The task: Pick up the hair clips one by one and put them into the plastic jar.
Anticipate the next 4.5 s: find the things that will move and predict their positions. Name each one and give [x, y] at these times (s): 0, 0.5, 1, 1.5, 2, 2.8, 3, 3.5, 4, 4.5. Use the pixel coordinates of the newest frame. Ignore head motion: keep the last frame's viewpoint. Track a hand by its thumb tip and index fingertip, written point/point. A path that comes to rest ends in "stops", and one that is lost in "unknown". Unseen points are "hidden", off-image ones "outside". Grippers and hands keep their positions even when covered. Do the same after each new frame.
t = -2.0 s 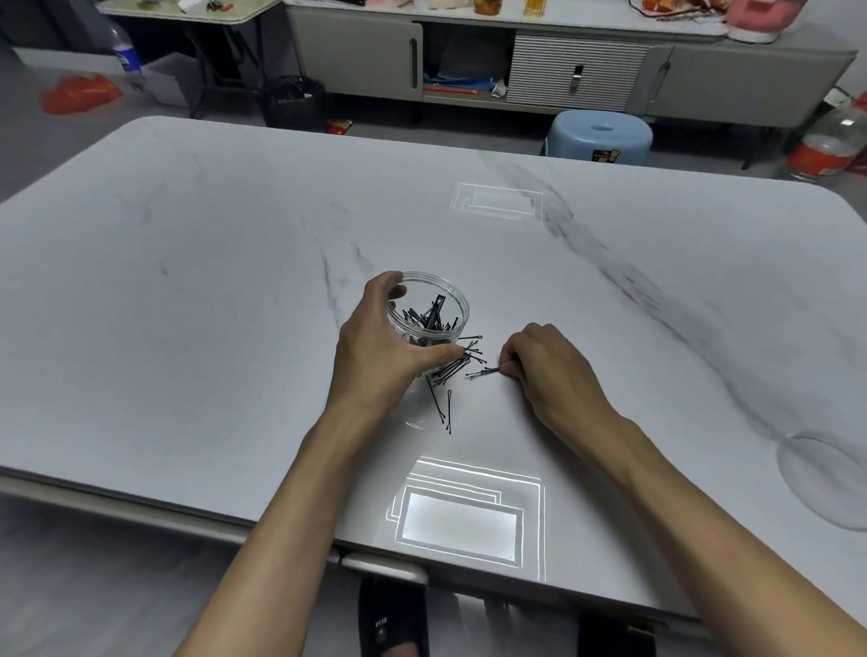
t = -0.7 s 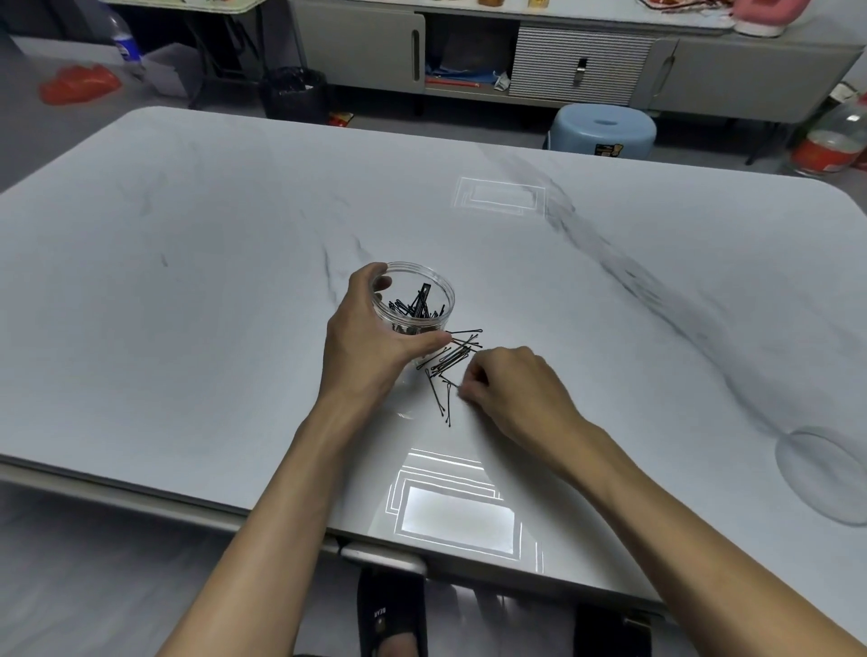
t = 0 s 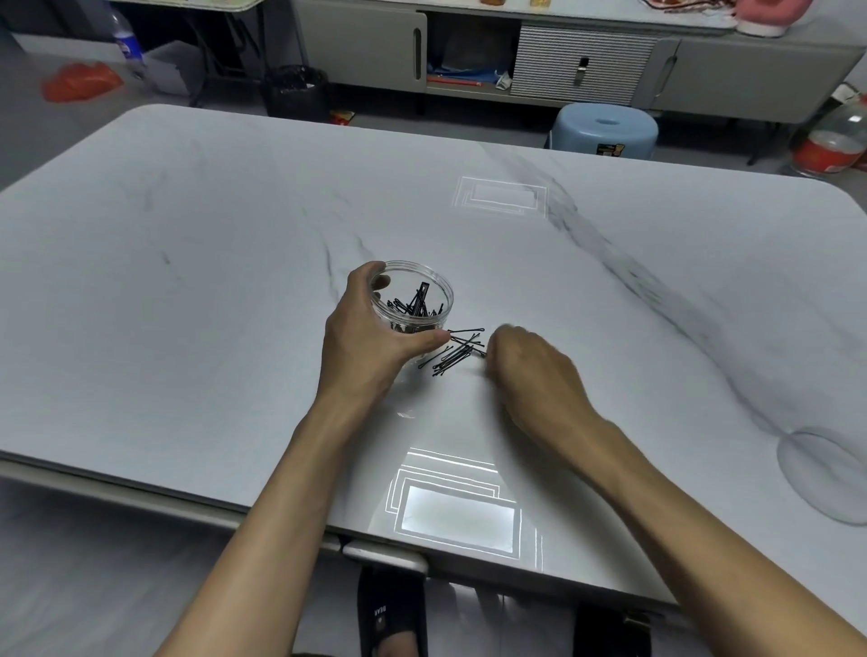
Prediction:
clear plastic jar: [413, 302] [437, 320] [395, 308] [401, 306] [433, 319] [409, 303] [410, 302] [433, 314] [413, 302] [415, 303]
black hair clips: [447, 351] [447, 317] hidden hidden hidden hidden hidden hidden hidden hidden
black hair clips: [467, 333] [458, 333] [449, 333] [479, 311] [442, 317] hidden hidden hidden hidden hidden
black hair clips: hidden hidden hidden hidden hidden [460, 360] [476, 339] [444, 307] hidden hidden
black hair clip: hidden hidden hidden hidden hidden hidden [496, 361] [496, 361] [496, 361] [485, 328]
black hair clip: hidden hidden hidden hidden hidden [474, 388] [474, 388] [474, 388] [472, 395] [469, 365]
left hand: [446, 333]/[387, 263] [466, 360]/[419, 275] [428, 340]/[372, 270] [434, 338]/[377, 268] [462, 362]/[419, 279] [443, 337]/[386, 267] [442, 337]/[385, 265] [462, 353]/[414, 271] [447, 337]/[390, 265] [448, 336]/[392, 267]
right hand: [515, 371]/[499, 361] [467, 298]/[456, 290] [456, 333]/[457, 329] [506, 319]/[494, 317] [441, 299]/[429, 291] [496, 357]/[484, 360] [519, 337]/[503, 341] [458, 298]/[453, 295] [463, 379]/[502, 363] [487, 366]/[482, 363]

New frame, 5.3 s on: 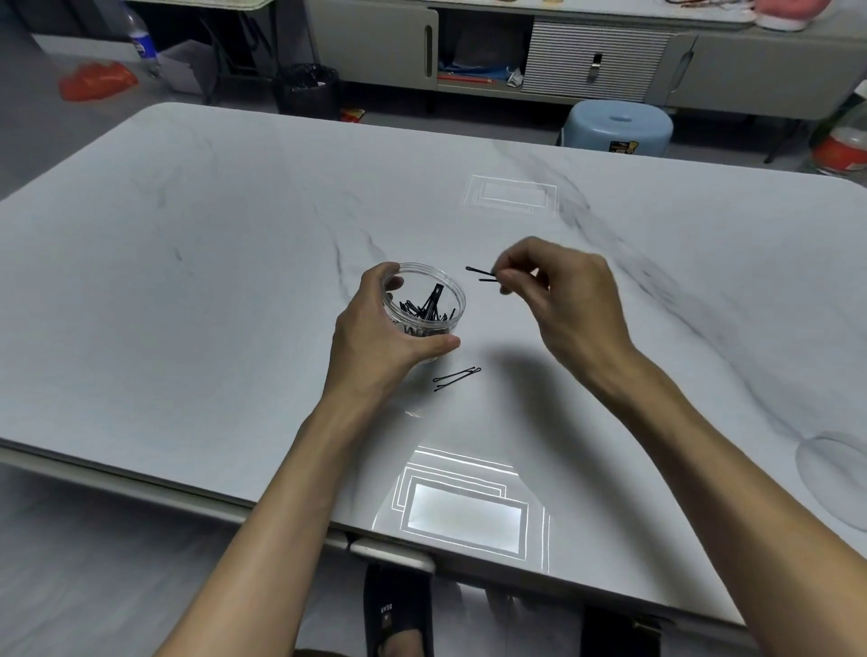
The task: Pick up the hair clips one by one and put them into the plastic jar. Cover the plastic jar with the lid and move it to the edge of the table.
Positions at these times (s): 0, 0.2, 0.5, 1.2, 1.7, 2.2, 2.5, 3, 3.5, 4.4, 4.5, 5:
clear plastic jar: [424, 305] [443, 312] [413, 298] [403, 298] [444, 312] [521, 320] [621, 346] [700, 375] [694, 359] [703, 373] stops
round translucent lid: [837, 480] [837, 480] [837, 480] [837, 480] [837, 480] outside outside outside outside [865, 385] [861, 385] outside
black hair clip: [480, 271] [455, 311] hidden hidden hidden hidden hidden hidden hidden hidden hidden hidden
black hair clip: [489, 280] [451, 314] hidden hidden hidden hidden hidden hidden hidden hidden hidden hidden
black hair clips: [457, 378] [457, 378] [457, 378] [464, 365] [520, 257] hidden hidden hidden hidden hidden hidden hidden
left hand: [459, 342]/[404, 265] [472, 353]/[424, 271] [449, 333]/[389, 261] [439, 328]/[378, 259] [474, 353]/[425, 273] [554, 370]/[510, 276] [648, 404]/[606, 298] [724, 442]/[693, 326] [739, 418]/[678, 319] [727, 434]/[723, 327] [729, 434]/[725, 326] [724, 432]/[716, 328]
right hand: [503, 270]/[496, 272] [459, 288]/[449, 283] [472, 287]/[455, 275] [506, 357]/[495, 359] [546, 261]/[538, 268] [629, 315]/[628, 288] [772, 483]/[815, 406] [841, 345]/[834, 331] [767, 395]/[749, 311] [747, 419]/[726, 310] [744, 417]/[726, 309] [729, 399]/[726, 288]

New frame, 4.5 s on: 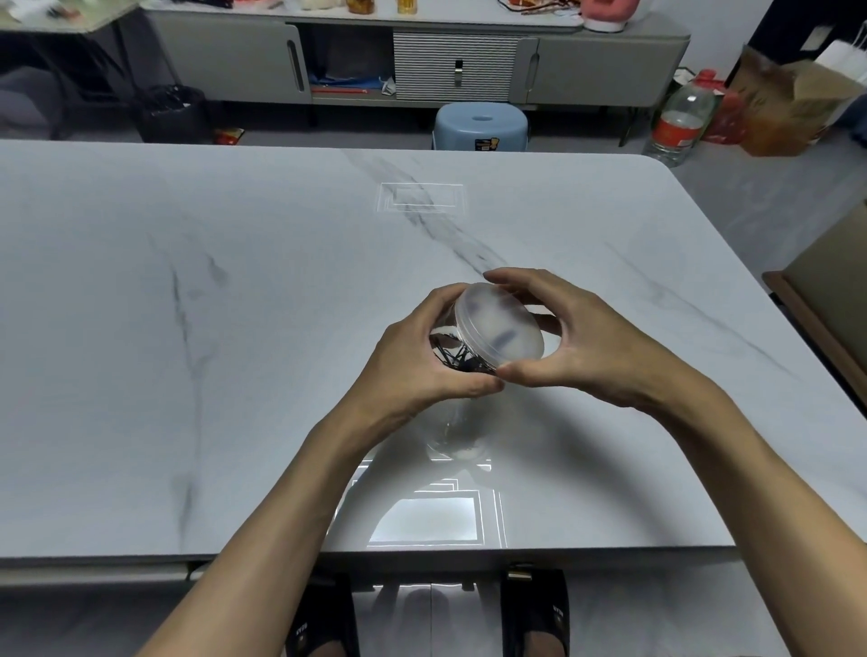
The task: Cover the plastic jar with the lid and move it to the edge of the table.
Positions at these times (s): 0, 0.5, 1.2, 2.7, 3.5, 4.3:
clear plastic jar: [473, 339] [471, 340] [470, 356] [481, 340] [613, 380] [821, 463]
round translucent lid: [500, 326] [491, 329] [491, 346] [506, 327] [742, 400] outside
left hand: [497, 387]/[486, 295] [497, 386]/[481, 298] [496, 399]/[483, 308] [506, 389]/[489, 300] [653, 450]/[623, 333] [588, 482]/[565, 408]
right hand: [496, 370]/[485, 280] [472, 357]/[479, 261] [468, 315]/[510, 290] [467, 348]/[501, 278] [616, 398]/[625, 318] [797, 438]/[797, 364]

